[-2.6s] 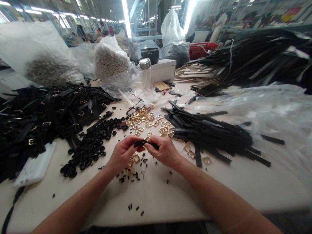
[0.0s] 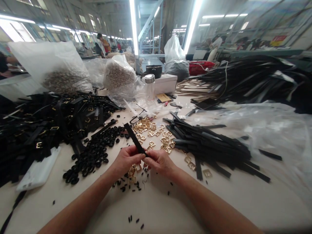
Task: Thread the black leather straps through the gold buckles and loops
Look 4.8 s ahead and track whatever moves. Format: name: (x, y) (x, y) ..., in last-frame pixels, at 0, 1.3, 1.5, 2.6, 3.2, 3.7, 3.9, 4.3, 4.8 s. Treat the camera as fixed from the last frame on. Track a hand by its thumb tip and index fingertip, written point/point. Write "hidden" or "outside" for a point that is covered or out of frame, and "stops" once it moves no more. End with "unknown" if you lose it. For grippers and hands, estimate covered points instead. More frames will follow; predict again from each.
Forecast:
black leather strap: (136, 140) (135, 147) (134, 147) (141, 139) (142, 138) (141, 139) (140, 141) (141, 141) (142, 148)
small black loop: hidden hidden hidden (114, 138) (136, 144) (142, 145) (142, 145) (143, 147) (145, 152)
left hand: (146, 155)/(145, 151) (144, 158)/(145, 149) (144, 157)/(143, 150) (116, 141)/(115, 141) (137, 146)/(134, 143) (142, 147)/(140, 143) (142, 147)/(140, 143) (143, 149)/(141, 145) (146, 154)/(144, 150)
right hand: (144, 159)/(143, 163) (146, 158)/(147, 164) (146, 156)/(146, 163) (150, 150)/(151, 157) (149, 151)/(150, 157) (148, 151)/(149, 157) (148, 152)/(150, 158) stops

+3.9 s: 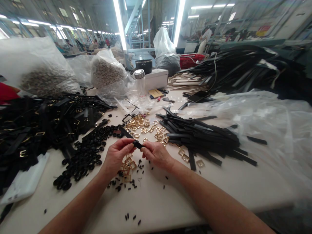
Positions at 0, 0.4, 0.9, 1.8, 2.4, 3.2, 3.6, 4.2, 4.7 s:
black leather strap: (133, 139) (133, 139) (135, 146) (134, 148) (136, 145) (134, 141) (137, 143) stops
small black loop: (135, 143) (136, 144) (138, 149) (137, 152) (139, 147) (138, 147) (137, 147) (137, 150) (137, 151)
left hand: (134, 144)/(133, 141) (135, 147)/(134, 143) (139, 151)/(137, 148) (138, 151)/(137, 149) (138, 149)/(137, 145) (137, 148)/(136, 146) (136, 147)/(135, 145) (136, 147)/(135, 148) (137, 147)/(136, 149)
right hand: (141, 149)/(144, 155) (140, 150)/(144, 155) (141, 151)/(145, 157) (140, 153)/(146, 158) (141, 150)/(145, 156) (141, 150)/(140, 147) (140, 151)/(139, 149) (138, 154)/(140, 153) (137, 156)/(140, 153)

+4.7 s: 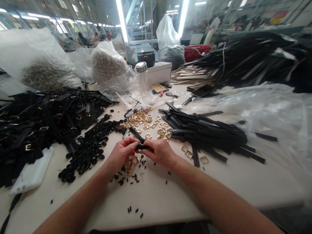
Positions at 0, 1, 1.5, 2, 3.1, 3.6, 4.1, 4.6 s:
right hand: (140, 151)/(142, 149) (142, 147)/(139, 143) (144, 147)/(142, 144) (143, 148)/(144, 149) (143, 148)/(144, 149) (145, 147)/(146, 148) (145, 144)/(146, 148) (144, 145)/(145, 148)

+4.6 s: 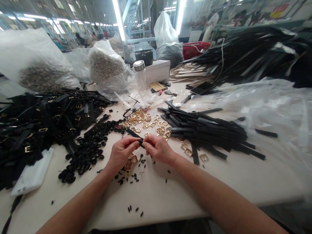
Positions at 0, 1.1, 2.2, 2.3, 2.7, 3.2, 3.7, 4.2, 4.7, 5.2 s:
black leather strap: (138, 138) (142, 135) (139, 138) (139, 138) (143, 136) (143, 134) (142, 135) (144, 134) stops
left hand: (140, 143)/(140, 140) (135, 140)/(134, 141) (140, 147)/(139, 143) (140, 146)/(138, 143) (140, 145)/(138, 141) (136, 139)/(133, 139) (141, 145)/(140, 153) (138, 147)/(134, 156) (134, 144)/(129, 154) (138, 147)/(141, 144)
right hand: (142, 144)/(144, 147) (140, 145)/(140, 141) (142, 145)/(143, 147) (142, 144)/(143, 147) (142, 144)/(143, 146) (143, 143)/(145, 141) (139, 148)/(138, 142) (140, 149)/(139, 147) (144, 144)/(143, 132) (157, 135)/(152, 134)

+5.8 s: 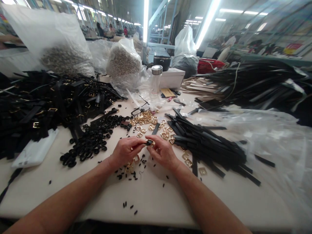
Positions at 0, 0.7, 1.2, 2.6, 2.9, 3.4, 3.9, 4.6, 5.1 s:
black leather strap: (153, 136) (152, 135) (151, 134) (135, 132) (135, 135) (138, 142) (149, 158) (152, 163) (153, 164)
gold buckle: (150, 142) (150, 141) (150, 138) (140, 140) (139, 140) (151, 141) (151, 144) (145, 148) (146, 148)
small black loop: (148, 143) hidden hidden (139, 138) (137, 137) (145, 141) (151, 150) hidden hidden
left hand: (144, 145)/(146, 144) (145, 148)/(149, 147) (144, 147)/(147, 147) (138, 135)/(140, 134) (137, 136)/(139, 133) (142, 144)/(142, 142) (145, 150)/(148, 149) (144, 142)/(141, 142) (146, 145)/(144, 143)
right hand: (151, 147)/(147, 139) (156, 147)/(148, 142) (150, 144)/(146, 142) (149, 150)/(143, 149) (151, 148)/(147, 146) (155, 137)/(149, 136) (152, 140)/(147, 136) (144, 150)/(149, 157) (147, 152)/(146, 156)

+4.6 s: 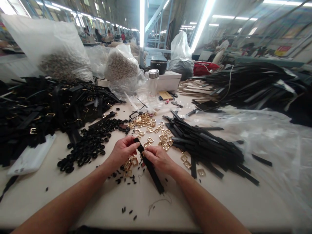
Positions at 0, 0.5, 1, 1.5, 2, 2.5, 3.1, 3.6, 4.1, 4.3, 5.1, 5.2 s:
black leather strap: (150, 166) (151, 167) (150, 165) (149, 160) (151, 162) (150, 160) (151, 157) (150, 158) (151, 159) (151, 159) (153, 162) (155, 163)

